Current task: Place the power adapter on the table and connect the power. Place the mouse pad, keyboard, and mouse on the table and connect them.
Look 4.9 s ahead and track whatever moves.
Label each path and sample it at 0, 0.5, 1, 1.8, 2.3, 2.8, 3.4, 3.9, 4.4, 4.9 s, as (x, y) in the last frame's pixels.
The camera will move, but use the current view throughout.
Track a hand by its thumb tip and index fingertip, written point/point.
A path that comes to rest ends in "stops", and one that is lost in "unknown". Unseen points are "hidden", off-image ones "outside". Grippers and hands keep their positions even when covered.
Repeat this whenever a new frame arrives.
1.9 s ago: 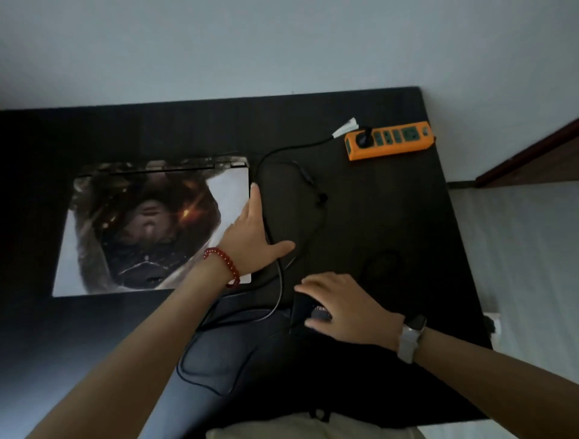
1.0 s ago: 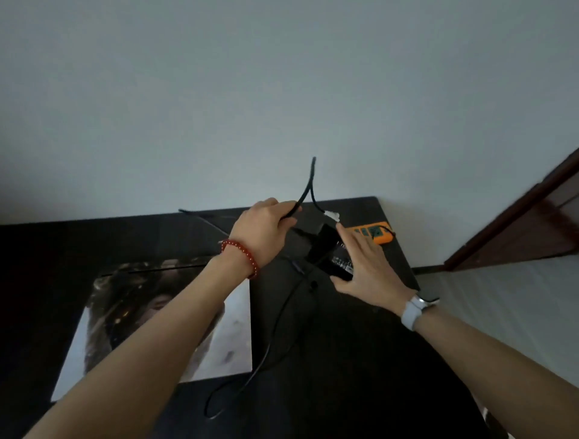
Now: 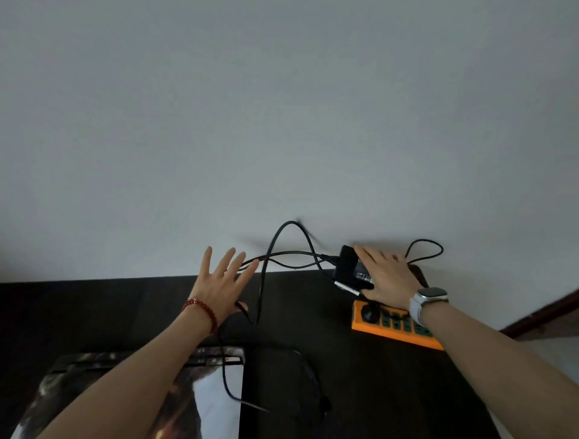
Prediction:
black power adapter brick: (366, 271) (361, 280) (381, 282) (371, 284) (371, 284) (371, 284) (371, 284) hidden hidden hidden
black power cord: (269, 256) (258, 272) (288, 279) (265, 280) (242, 300) (237, 286) (221, 312) hidden hidden hidden
left hand: (240, 317)/(247, 263) (258, 243)/(247, 226) (287, 300)/(278, 262) (252, 331)/(244, 291) (221, 343)/(219, 325) (194, 316)/(194, 302) outside/(112, 426) unknown
right hand: (357, 286)/(356, 241) (357, 295)/(341, 257) (367, 296)/(346, 263) (302, 383)/(293, 351) (280, 334)/(283, 319) (278, 327)/(278, 324) (214, 411)/(214, 400) outside unknown

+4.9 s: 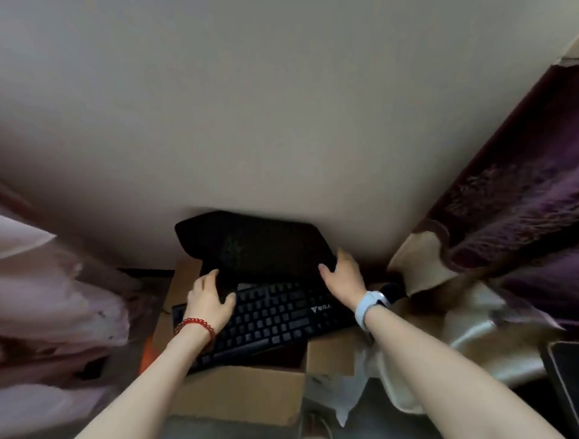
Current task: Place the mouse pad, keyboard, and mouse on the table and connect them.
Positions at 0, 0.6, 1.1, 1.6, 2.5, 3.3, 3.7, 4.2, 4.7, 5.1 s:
black mouse pad with green pattern: (255, 246) (229, 245) (301, 322) (298, 325) (306, 350) (309, 367) (315, 370) (313, 369) (312, 368) (351, 389)
black keyboard: (267, 319) (267, 319) (217, 333) (212, 355) (217, 366) (230, 385) (225, 384) (215, 384) (200, 376) (162, 343)
white wired mouse with braided cable: hidden hidden hidden (253, 279) (253, 279) (250, 289) (243, 295) (247, 288) (223, 290) (135, 316)
left hand: (232, 290)/(214, 267) (172, 260)/(163, 260) (228, 302)/(213, 289) (269, 317)/(254, 303) (266, 287)/(262, 299) (277, 302)/(286, 298) (275, 307)/(284, 304) (259, 310)/(273, 303) (211, 278)/(222, 263) (146, 231)/(166, 189)
right hand: (319, 263)/(333, 252) (262, 252)/(251, 250) (361, 323)/(363, 325) (321, 292)/(340, 257) (286, 346)/(294, 325) (296, 375)/(299, 346) (301, 382)/(307, 354) (296, 390)/(300, 359) (291, 394)/(298, 360) (263, 389)/(282, 327)

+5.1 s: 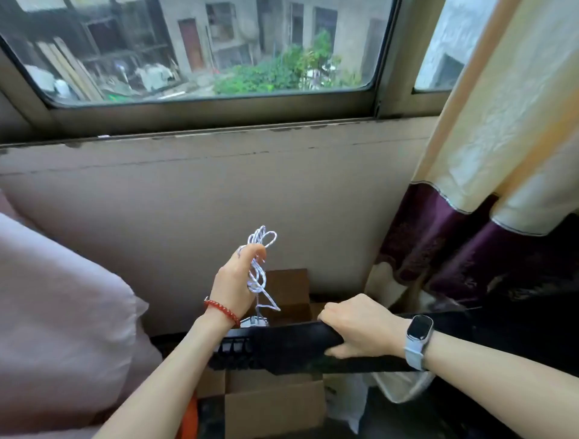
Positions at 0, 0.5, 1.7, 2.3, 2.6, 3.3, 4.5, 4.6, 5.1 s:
black mouse pad with green pattern: (362, 344) outside hidden hidden outside outside outside outside hidden
black keyboard: (249, 349) (369, 308) outside outside outside outside outside stops
white wired mouse with braided cable: (254, 323) hidden hidden outside hidden hidden hidden hidden hidden
left hand: (247, 281)/(265, 258) (447, 203)/(567, 155) unknown
right hand: (322, 348)/(322, 320) outside unknown

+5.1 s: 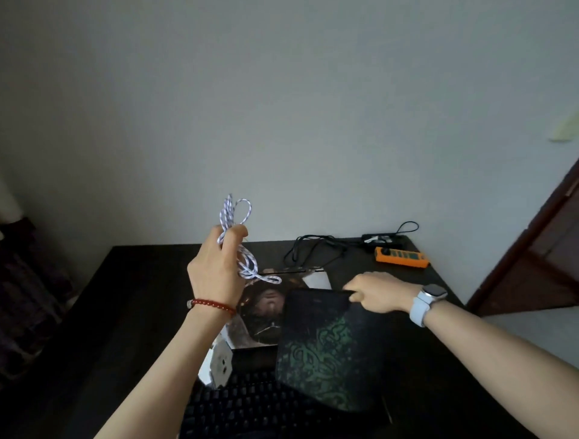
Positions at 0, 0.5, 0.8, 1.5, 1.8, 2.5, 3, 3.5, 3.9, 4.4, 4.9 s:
black mouse pad with green pattern: (337, 346) (454, 345) (434, 349) (423, 339) stops
white wired mouse with braided cable: (216, 365) (339, 320) (363, 316) (353, 302) (359, 299) (414, 338) (427, 335) (423, 351) (422, 351) (430, 349) (441, 348)
left hand: (233, 261)/(240, 231) (356, 241)/(370, 222) (374, 244)/(383, 226) (357, 224)/(360, 220) (333, 225)/(332, 222) (379, 276)/(362, 263) (382, 286)/(368, 275) (398, 335)/(389, 336) (391, 293)/(391, 293) (382, 276)/(388, 274) (345, 244)/(352, 241)
right hand: (353, 293)/(361, 304) (454, 291)/(454, 297) (427, 299)/(418, 297) (352, 310)/(354, 278) (359, 292)/(359, 279) (417, 320)/(407, 321) (436, 317)/(435, 314) (441, 330)/(443, 336) (433, 336)/(436, 314) (426, 316)/(434, 295) (361, 250)/(357, 249)

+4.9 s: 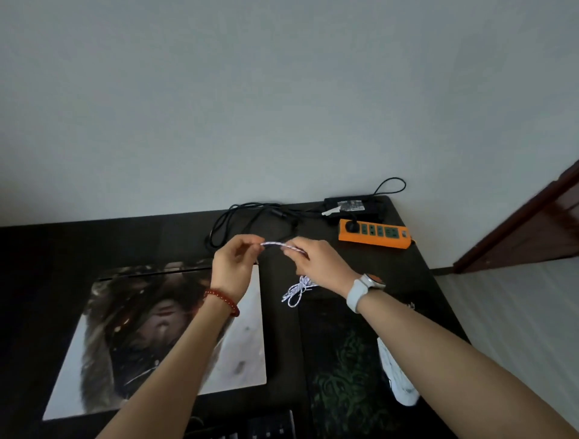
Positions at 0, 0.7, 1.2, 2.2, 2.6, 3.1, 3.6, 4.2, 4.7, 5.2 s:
left hand: (255, 245)/(262, 243) (255, 280)/(247, 261) (246, 297)/(239, 284) (245, 301)/(238, 285) stops
right hand: (284, 251)/(282, 246) (306, 287)/(311, 294) (275, 308)/(277, 293) (275, 295)/(272, 293) (278, 303)/(272, 299) (275, 290)/(271, 288) (277, 309)/(273, 306) (278, 314)/(274, 312) (278, 319)/(274, 317) (280, 327)/(276, 324)

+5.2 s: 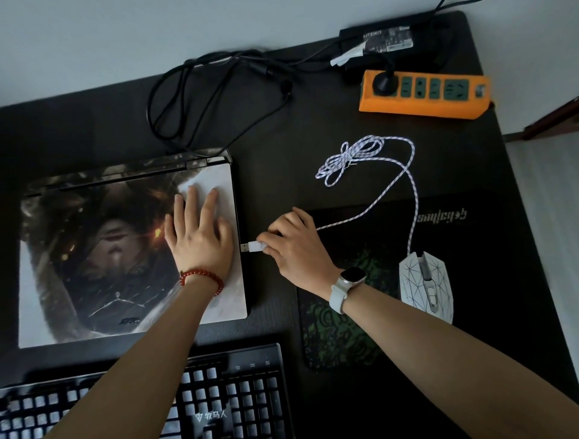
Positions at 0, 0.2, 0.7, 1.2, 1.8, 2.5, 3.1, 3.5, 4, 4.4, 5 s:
left hand: (218, 219)/(211, 191) (218, 219)/(210, 191) (218, 219)/(211, 190) (233, 224)/(211, 192) (247, 261)/(217, 207) (242, 238)/(220, 212) (248, 241)/(220, 207) (242, 246)/(221, 208) (232, 245)/(222, 211) (232, 247)/(221, 212) (118, 369)/(109, 345)
right hand: (270, 246)/(264, 242) (273, 249)/(266, 245) (270, 249)/(266, 245) (280, 241)/(276, 232) (285, 233)/(283, 225) (285, 231)/(283, 225) (269, 241)/(266, 235) (271, 242)/(263, 235) (269, 240)/(264, 235) (267, 241)/(259, 236) (221, 342)/(200, 328)

